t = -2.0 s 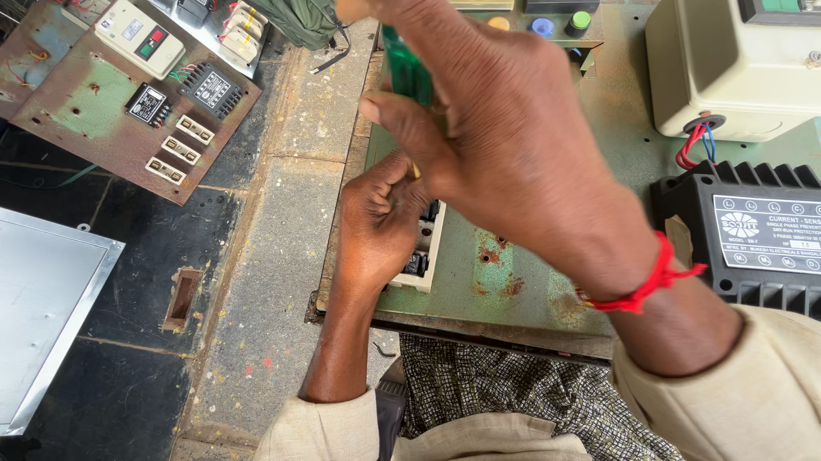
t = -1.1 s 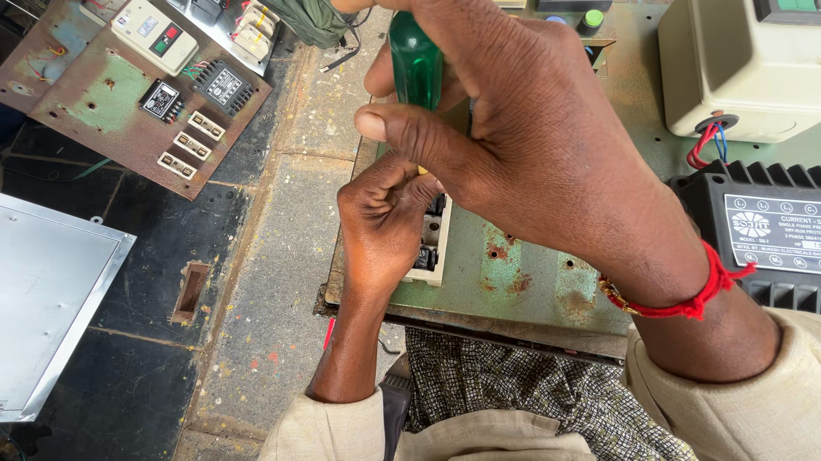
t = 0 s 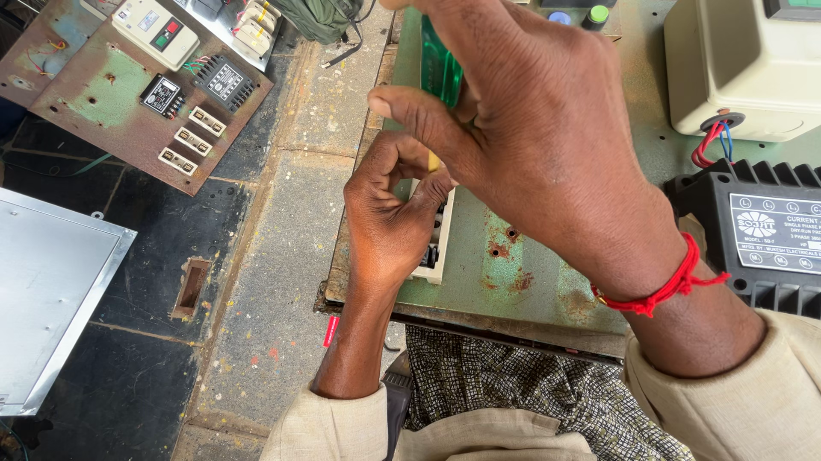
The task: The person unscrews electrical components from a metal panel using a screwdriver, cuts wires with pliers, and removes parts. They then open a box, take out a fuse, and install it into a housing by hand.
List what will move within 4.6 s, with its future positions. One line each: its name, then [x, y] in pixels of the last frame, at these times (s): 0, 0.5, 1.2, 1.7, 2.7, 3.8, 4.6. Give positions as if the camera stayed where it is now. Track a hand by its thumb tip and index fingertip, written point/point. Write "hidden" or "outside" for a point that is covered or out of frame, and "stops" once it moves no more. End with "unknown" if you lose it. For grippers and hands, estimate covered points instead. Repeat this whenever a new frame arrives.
green-handled screwdriver: [440, 79] [442, 80] [438, 81] [437, 83] [414, 139] [421, 74] outside
left hand: [458, 171]/[436, 165] [453, 164]/[441, 167] [460, 173]/[450, 167] [447, 171]/[452, 164] [449, 184]/[451, 186] [436, 190]/[447, 179] [690, 327]/[735, 255]
right hand: [386, 107]/outside [393, 105]/outside [398, 101]/outside [420, 109]/outside [349, 43]/[389, 111] [353, 28]/[377, 106] outside

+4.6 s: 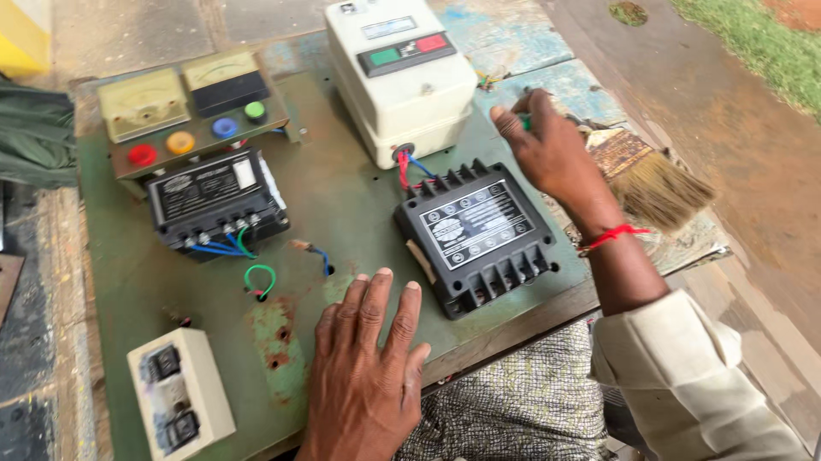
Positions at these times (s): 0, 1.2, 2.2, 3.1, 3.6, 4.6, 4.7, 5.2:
green-handled screwdriver: [526, 124] [535, 194] stops
green metal panel: [321, 230] [321, 230] [315, 253] outside outside outside outside outside
black current-sensing unit: [475, 233] [477, 223] [444, 247] hidden hidden hidden hidden hidden
pink-handled pliers: hidden hidden hidden [371, 223] [345, 230] outside outside outside
left hand: [423, 353]/[411, 285] [445, 362]/[428, 291] [301, 415]/[295, 381] unknown
right hand: [496, 112]/[521, 117] [461, 324]/[514, 219] [471, 280]/[534, 172] [380, 256]/[387, 218] [324, 264]/[316, 256] [43, 246]/outside [27, 239]/outside outside

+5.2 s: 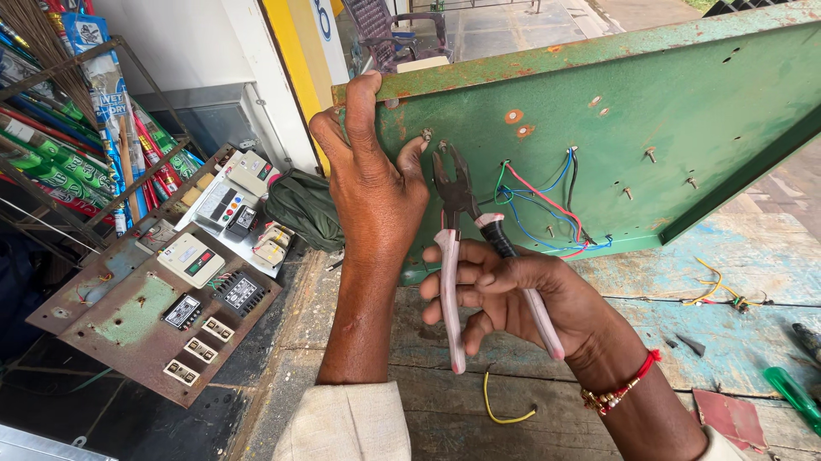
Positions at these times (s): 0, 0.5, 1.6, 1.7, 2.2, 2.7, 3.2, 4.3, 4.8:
left hand: [414, 148]/[369, 73] [415, 150]/[371, 78] [400, 152]/[372, 83] [402, 154]/[372, 86] [394, 156]/[369, 90] [394, 154]/[365, 85] [390, 157]/[368, 77] [399, 149]/[368, 82] [398, 149]/[372, 82]
right hand: [490, 282]/[429, 259] [486, 299]/[446, 257] [494, 264]/[423, 247] [471, 275]/[428, 251] [493, 277]/[418, 254] [472, 294]/[419, 256] [459, 282]/[445, 247] [493, 266]/[429, 248] [487, 271]/[428, 251]

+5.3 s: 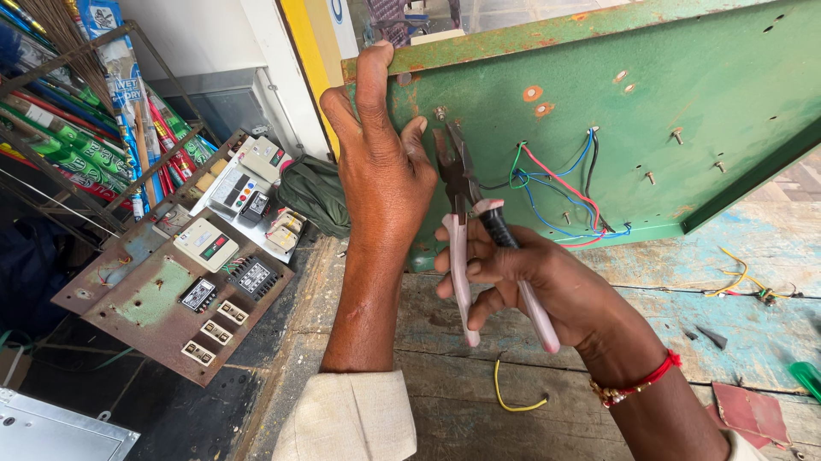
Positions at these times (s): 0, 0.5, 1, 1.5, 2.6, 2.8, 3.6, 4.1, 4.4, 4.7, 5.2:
pink-handled pliers: [472, 224] [477, 212] [486, 235] [487, 209] [485, 327] [491, 331] stops
right hand: [482, 266]/[445, 236] [497, 255]/[439, 231] [498, 279]/[455, 241] [484, 272]/[469, 244] [497, 346]/[509, 331] [471, 248]/[476, 248] [477, 133]/[444, 157] [471, 135]/[434, 156] [485, 133]/[450, 152] [486, 125]/[455, 143] [477, 132]/[465, 145]

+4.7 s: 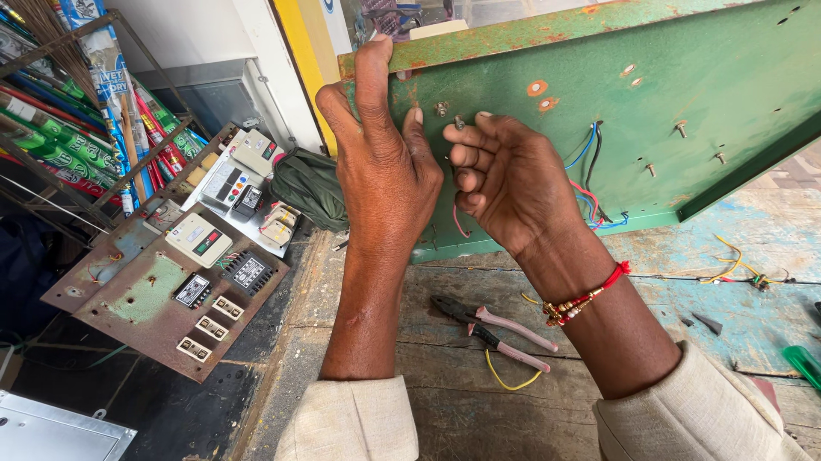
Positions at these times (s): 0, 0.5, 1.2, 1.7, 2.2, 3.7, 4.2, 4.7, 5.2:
left hand: [410, 117]/[374, 48] [414, 110]/[376, 49] [417, 113]/[382, 53] [420, 116]/[381, 55] [417, 117]/[379, 56] [412, 122]/[381, 57] [409, 129]/[384, 61] [406, 138]/[384, 62] [405, 137]/[381, 63]
right hand: [485, 115]/[453, 134] [475, 122]/[463, 136] [477, 121]/[453, 136] [468, 123]/[460, 141] [466, 125]/[462, 138] [468, 112]/[429, 134] [474, 114]/[433, 138] [468, 119]/[430, 146] [462, 119]/[425, 143]

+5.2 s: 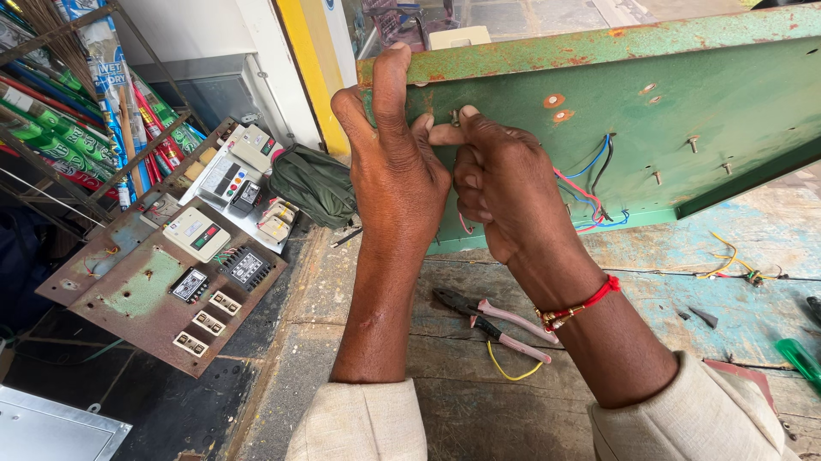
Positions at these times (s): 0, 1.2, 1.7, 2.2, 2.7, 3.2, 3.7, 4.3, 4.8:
green metal panel: [598, 131] hidden hidden [562, 150] [770, 138] [643, 198] [656, 231] [687, 299] [679, 285]
white ceramic fuse holder: [459, 37] [459, 37] [459, 37] [459, 37] [459, 37] [460, 105] [454, 147] [455, 185] [542, 150]
right hand: [474, 115]/[436, 139] [540, 332]/[547, 351] [737, 406]/[730, 407] [756, 394]/[752, 384] [589, 149]/[612, 137] [458, 112]/[490, 73] [432, 177]/[497, 171] [426, 211]/[513, 192] [622, 113]/[620, 159]

